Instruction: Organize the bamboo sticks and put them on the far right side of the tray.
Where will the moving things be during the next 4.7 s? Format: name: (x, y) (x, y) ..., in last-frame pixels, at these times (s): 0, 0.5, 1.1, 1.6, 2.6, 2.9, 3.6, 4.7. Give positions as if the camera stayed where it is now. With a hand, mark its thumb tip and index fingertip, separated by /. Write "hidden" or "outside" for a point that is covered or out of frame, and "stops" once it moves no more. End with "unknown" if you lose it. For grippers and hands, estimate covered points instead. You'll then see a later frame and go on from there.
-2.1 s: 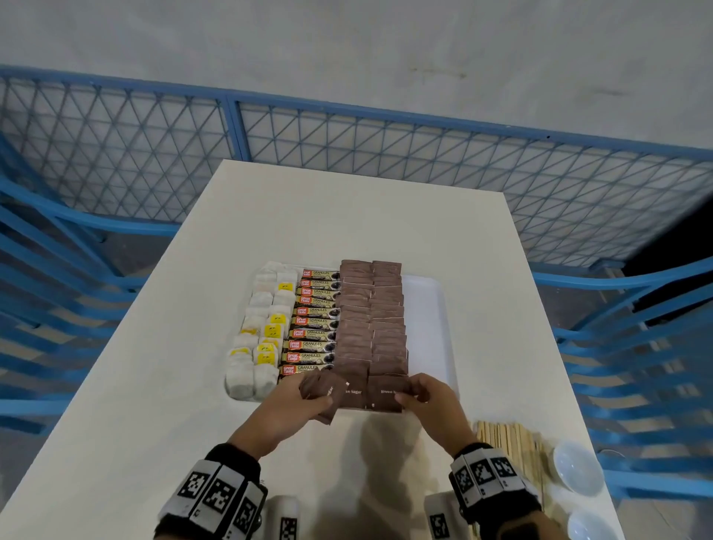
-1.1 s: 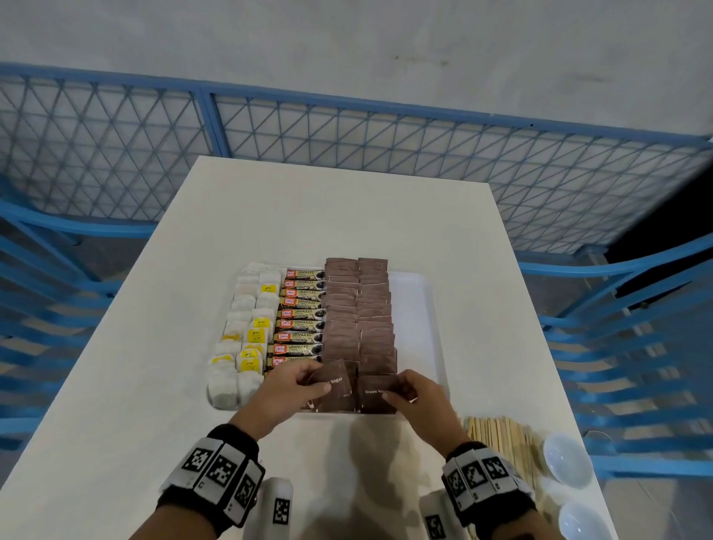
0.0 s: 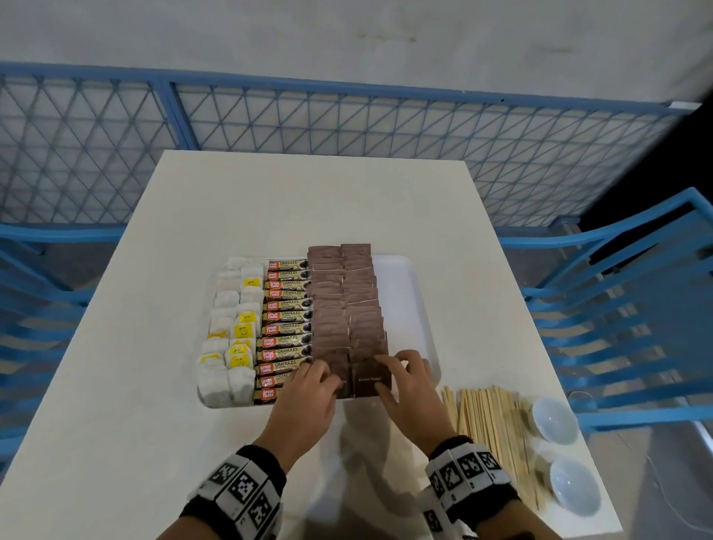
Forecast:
bundle of bamboo sticks: (492, 436) (484, 443) (496, 442) (491, 441) (485, 431) (483, 421) (493, 391) (353, 438)
left hand: (333, 412)/(336, 402) (417, 437)/(422, 429) (466, 420)/(443, 399) (461, 407)/(462, 409) (483, 386)/(466, 394) (465, 373)/(461, 382) (483, 357)/(474, 360) (343, 382)/(341, 385)
right hand: (379, 387)/(378, 360) (487, 446)/(494, 435) (476, 437)/(490, 410) (467, 425)/(467, 406) (445, 419)/(445, 394) (442, 415)/(456, 393) (468, 386)/(440, 381) (474, 484)/(464, 462)

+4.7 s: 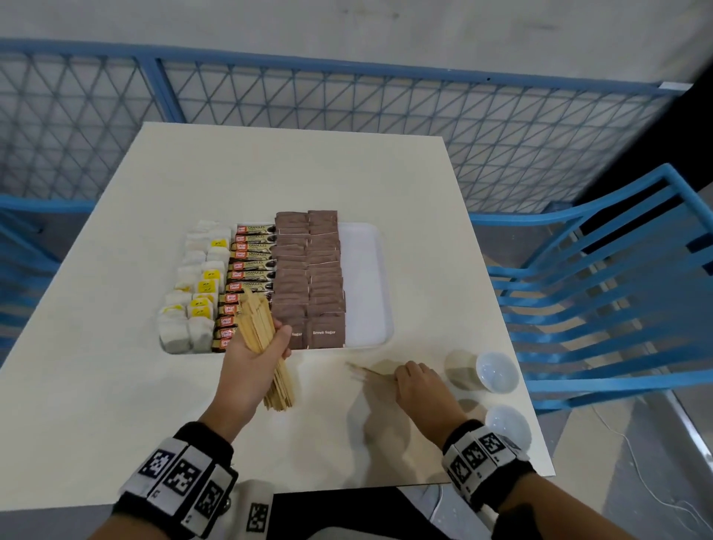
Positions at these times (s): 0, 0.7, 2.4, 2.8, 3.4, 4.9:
bundle of bamboo sticks: (265, 351) (306, 353) (323, 344) hidden hidden hidden
left hand: (287, 325)/(283, 326) (335, 330)/(330, 331) (347, 351)/(341, 343) unknown
right hand: (419, 431)/(410, 410) (366, 332)/(361, 340) (346, 265)/(314, 270) (271, 334)/(275, 342) (272, 323)/(270, 311) (275, 345)/(288, 338)

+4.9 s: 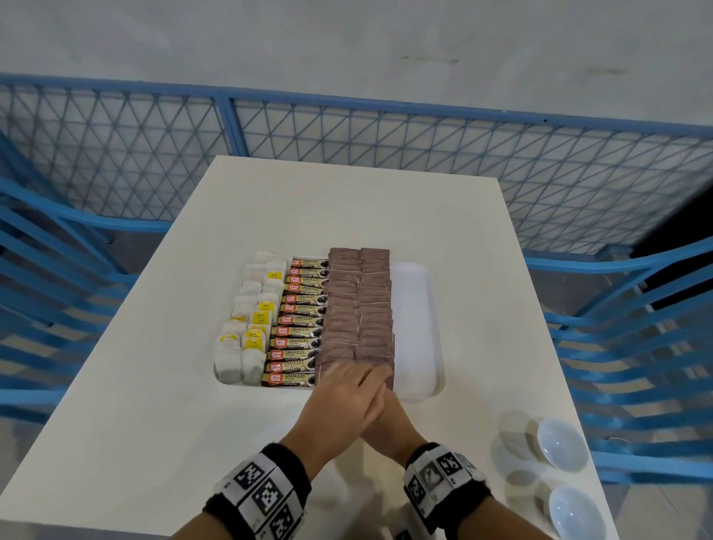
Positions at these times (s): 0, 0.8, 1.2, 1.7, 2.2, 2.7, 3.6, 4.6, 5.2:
bundle of bamboo sticks: hidden (365, 350) (366, 325) (367, 292) (377, 320) (424, 338) (414, 331) (417, 337) (361, 237)
left hand: (382, 388)/(390, 376) (357, 322)/(363, 271) (373, 332)/(372, 341) (305, 295)/(342, 310) (342, 296)/(362, 306) (421, 308)/(426, 317) (411, 313)/(411, 322) (426, 358)/(415, 324) (266, 394)/(218, 346)
right hand: (330, 393)/(341, 384) (339, 362)/(346, 358) (331, 371)/(324, 359) (305, 277)/(315, 279) (332, 311)/(331, 303) (413, 328)/(405, 330) (423, 321)/(433, 328) (432, 296)/(423, 272) (404, 402)/(434, 338)

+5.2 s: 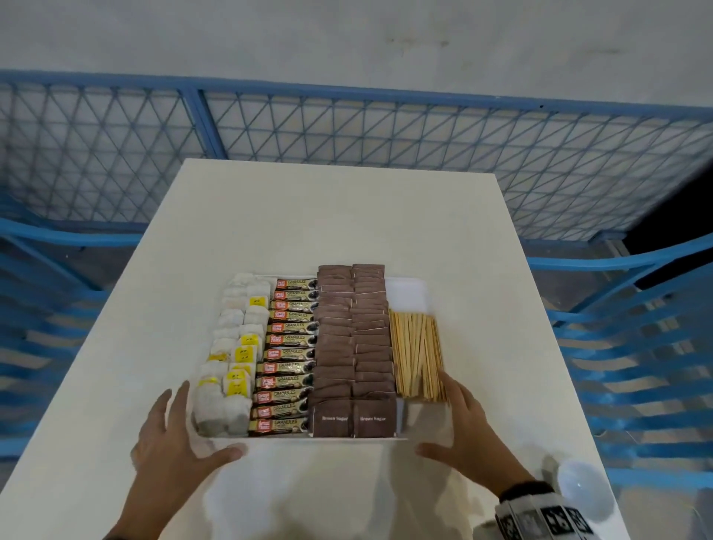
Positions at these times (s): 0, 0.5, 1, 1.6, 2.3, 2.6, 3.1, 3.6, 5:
white tray of packets: (323, 353) (324, 354) (294, 302) (279, 257) (279, 247) stops
small white cup: (584, 489) (584, 489) (584, 489) (584, 489) (584, 489) (584, 489) (584, 489) (588, 494) (398, 278)
small white cup: outside outside outside outside outside outside outside outside (417, 237)
left hand: (252, 458)/(195, 393) (235, 439)/(205, 386) (211, 365)/(199, 323) (196, 310)/(174, 270) (193, 307)/(171, 274) (275, 349)/(281, 334) (501, 483)/(510, 479) (586, 516)/(602, 454) (408, 288)/(389, 249)
right hand: (409, 448)/(438, 369) (412, 441)/(433, 367) (377, 372)/(396, 313) (354, 316)/(371, 267) (353, 305)/(375, 266) (387, 356)/(393, 341) outside outside (408, 255)/(418, 223)

